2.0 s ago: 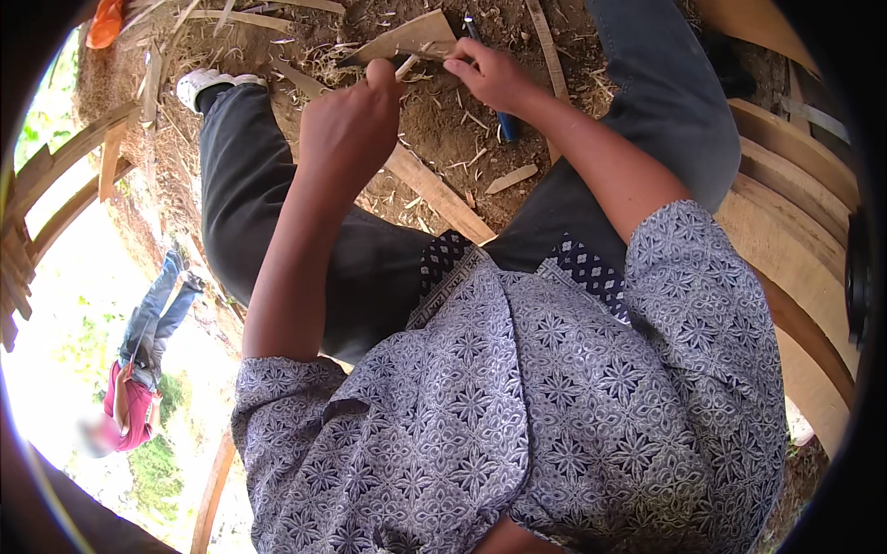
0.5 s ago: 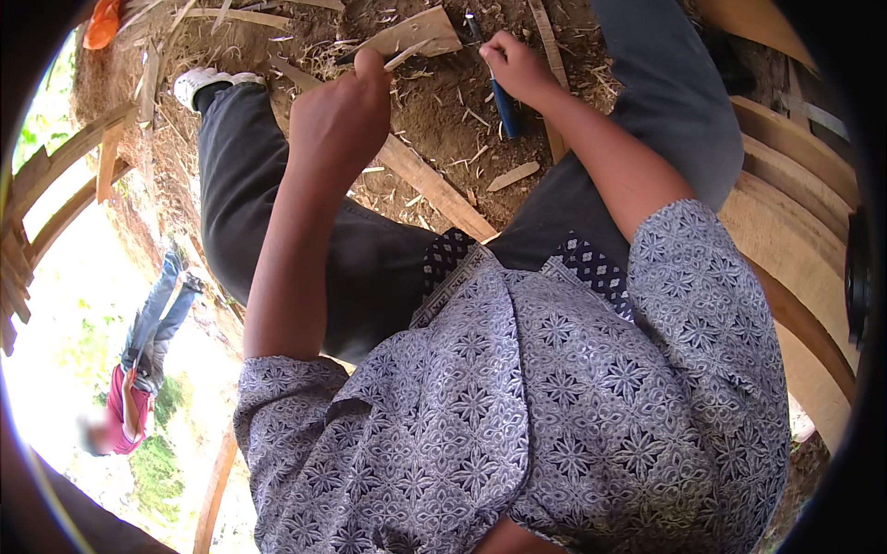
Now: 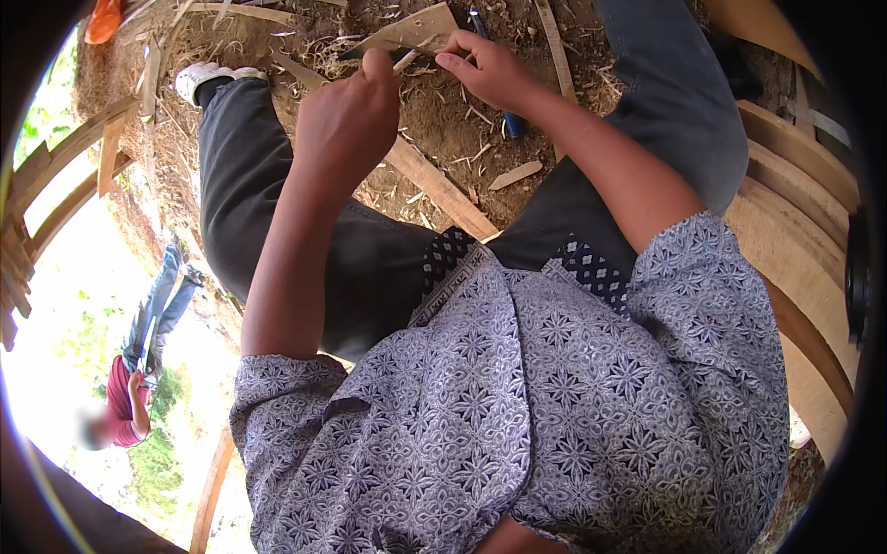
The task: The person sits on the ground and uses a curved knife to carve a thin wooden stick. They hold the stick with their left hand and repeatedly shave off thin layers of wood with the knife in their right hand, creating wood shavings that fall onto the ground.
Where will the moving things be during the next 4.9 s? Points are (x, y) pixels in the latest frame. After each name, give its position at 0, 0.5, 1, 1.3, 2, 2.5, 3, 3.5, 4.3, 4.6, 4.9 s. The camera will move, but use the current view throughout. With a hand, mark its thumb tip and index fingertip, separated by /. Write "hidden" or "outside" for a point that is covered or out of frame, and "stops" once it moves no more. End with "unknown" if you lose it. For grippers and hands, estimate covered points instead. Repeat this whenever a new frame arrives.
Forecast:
curved carving knife: (425, 51) (482, 43) (420, 50) (439, 53) (424, 46) (417, 47) (446, 36) (452, 39) (412, 46) (421, 46) (424, 41)
left hand: (389, 82)/(373, 81) (376, 84)/(362, 83) (383, 82)/(373, 82) (391, 88)/(379, 86) (388, 79)/(371, 72) (387, 73)/(368, 70) (378, 76)/(360, 75) (374, 73)/(357, 73) (379, 72)/(361, 73) (370, 77)/(354, 76) (370, 76)/(350, 79)
right hand: (437, 61)/(445, 59) (486, 53)/(493, 52) (433, 57)/(444, 61) (454, 60)/(465, 63) (438, 53)/(453, 55) (433, 51)/(445, 56) (464, 50)/(475, 52) (467, 53)/(478, 54) (426, 55)/(438, 55) (451, 55)/(463, 56) (443, 51)/(456, 53)

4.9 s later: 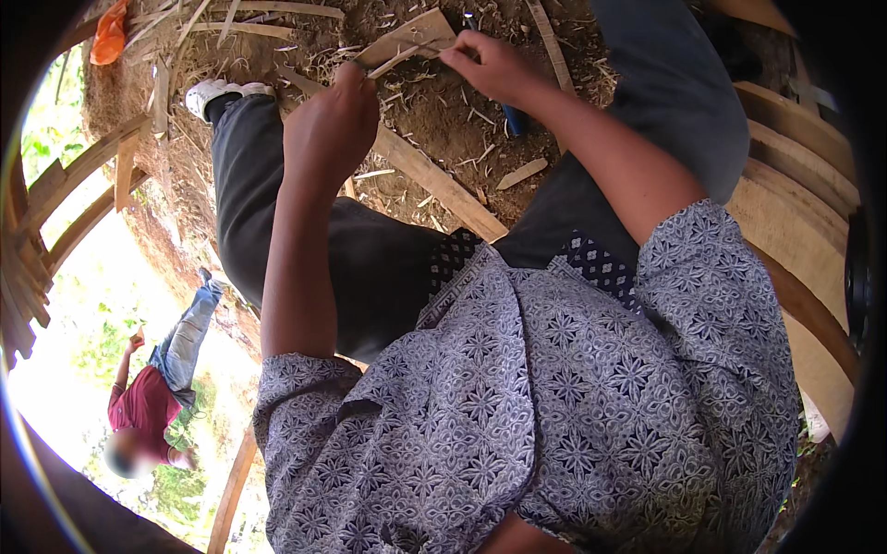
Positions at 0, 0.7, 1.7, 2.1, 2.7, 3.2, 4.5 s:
curved carving knife: (425, 48) (439, 42) (460, 47) (407, 48) (411, 47) (444, 40) (420, 41)
left hand: (372, 87)/(353, 90) (364, 79)/(349, 84) (365, 74)/(348, 79) (370, 73)/(354, 79) (375, 77)/(358, 79) (370, 84)/(352, 85) (359, 72)/(346, 80)
right hand: (444, 58)/(459, 59) (458, 53)/(470, 55) (462, 57)/(474, 57) (423, 54)/(435, 55) (427, 53)/(439, 52) (459, 52)/(470, 52) (440, 52)/(451, 52)

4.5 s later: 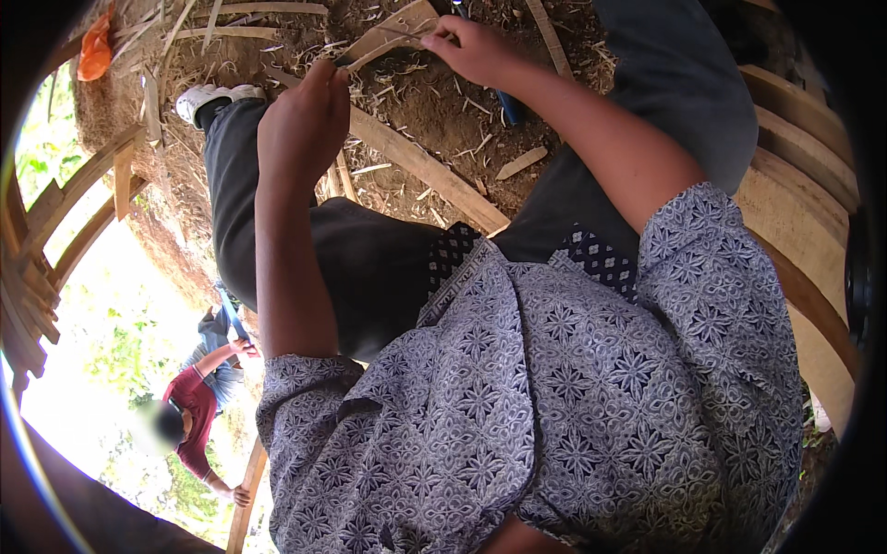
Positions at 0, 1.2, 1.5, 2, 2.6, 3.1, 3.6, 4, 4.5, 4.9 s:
curved carving knife: (407, 35) (373, 52) (391, 50) (378, 49) (387, 47) (422, 26) (453, 32) (391, 49) (408, 41) (456, 35)
left hand: (343, 75)/(331, 83) (345, 74)/(332, 83) (344, 75)/(329, 86) (356, 80)/(340, 84) stops
right hand: (428, 44)/(440, 44) (393, 55)/(408, 50) (420, 50)/(434, 48) (400, 54)/(414, 51) (406, 57)/(418, 56) (444, 42)/(456, 43) (456, 42)/(466, 40) (409, 58)/(422, 54) (432, 51)/(443, 48) (457, 45)/(470, 46)

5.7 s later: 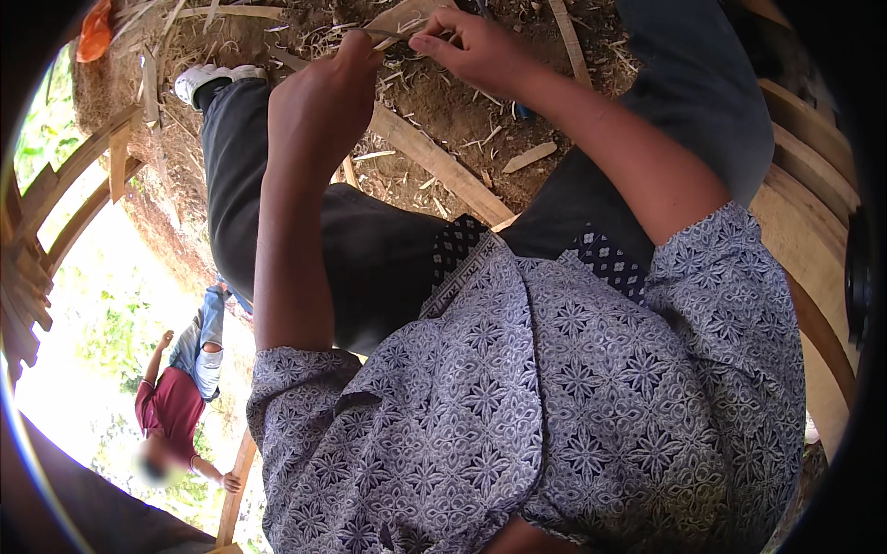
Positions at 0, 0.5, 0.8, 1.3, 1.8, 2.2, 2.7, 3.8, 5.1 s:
curved carving knife: (395, 36) (452, 16) (376, 39) (397, 33) (380, 33) (386, 36) (398, 25) (465, 26) (406, 32)
left hand: (375, 61)/(354, 64) (365, 62)/(348, 65) (371, 60)/(355, 62) (374, 53)/(352, 59) (380, 44)/(357, 54) (368, 47)/(351, 51) (377, 42)/(357, 57) (369, 52)/(359, 53) (368, 59)/(372, 43)
right hand: (415, 42)/(427, 40) (472, 30)/(483, 31) (392, 42)/(406, 41) (418, 39)/(431, 42) (399, 48)/(412, 41) (409, 40)/(425, 38) (415, 33)/(430, 35) (483, 36)/(494, 37) (428, 37)/(440, 34)

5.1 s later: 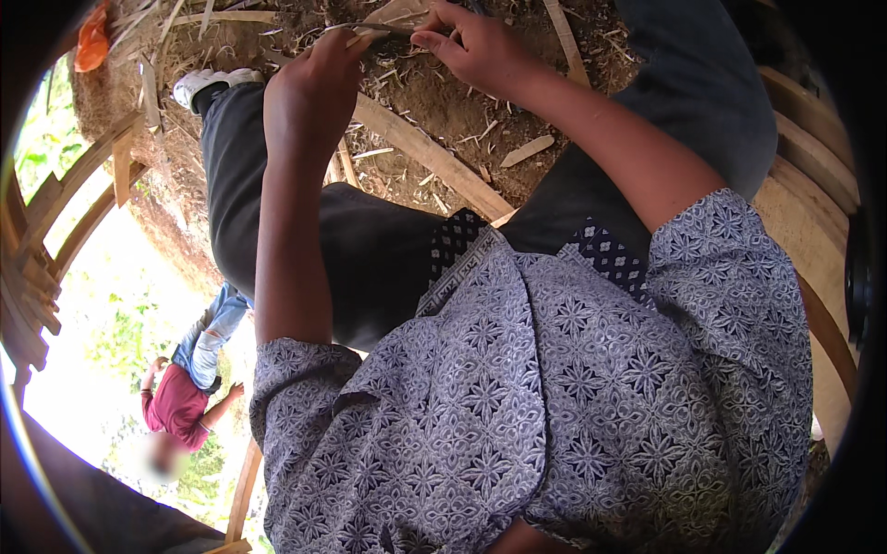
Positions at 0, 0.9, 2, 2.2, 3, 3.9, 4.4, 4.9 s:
curved carving knife: (394, 29) (368, 24) (365, 19) (402, 11) (402, 18) (417, 12) (460, 24) (406, 17)
left hand: (356, 58)/(359, 42) (344, 43)/(338, 40) (345, 48)/(349, 38) (355, 37)/(351, 39) (345, 54)/(356, 36) (356, 33)/(343, 37) (348, 43)/(340, 41) (356, 39)/(347, 37)
right hand: (415, 33)/(429, 30) (392, 36)/(406, 32) (389, 25)/(401, 22) (415, 18)/(427, 17) (421, 21)/(431, 19) (440, 26)/(453, 27) (467, 30)/(476, 29) (420, 20)/(433, 21)

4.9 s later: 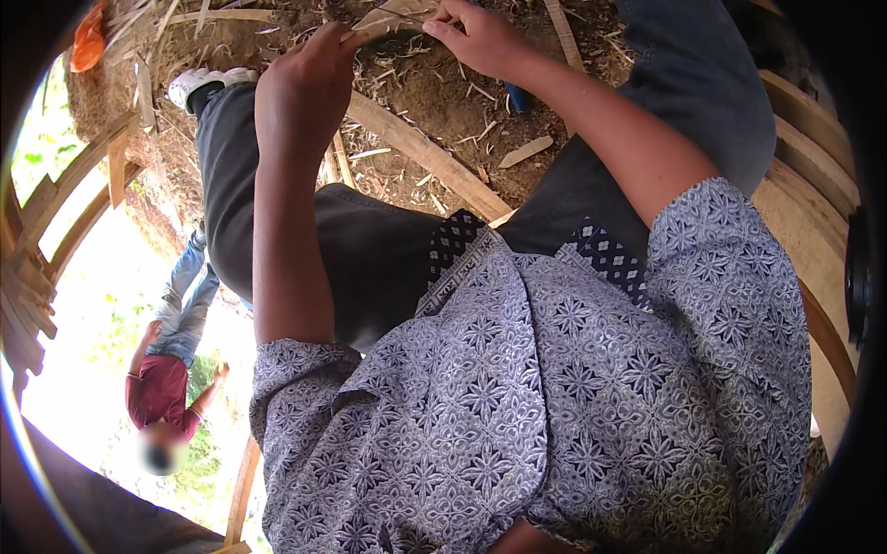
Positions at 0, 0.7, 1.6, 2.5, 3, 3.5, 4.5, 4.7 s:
curved carving knife: (406, 18) (414, 16) (393, 23) (396, 16) (396, 15) (417, 10) (379, 21) (399, 23)
left hand: (357, 40)/(347, 38) (357, 38)/(345, 40) (347, 39)/(336, 49) (354, 39)/(342, 42) (354, 39)/(343, 39) (343, 57)/(338, 43) (351, 47)/(338, 49) (340, 42)/(330, 46)
right hand: (420, 21)/(433, 22) (418, 21)/(430, 19) (416, 27)/(427, 27) (407, 23)/(419, 22) (414, 18)/(423, 23) (433, 18)/(447, 21) (400, 25)/(408, 23) (429, 29)/(440, 31)

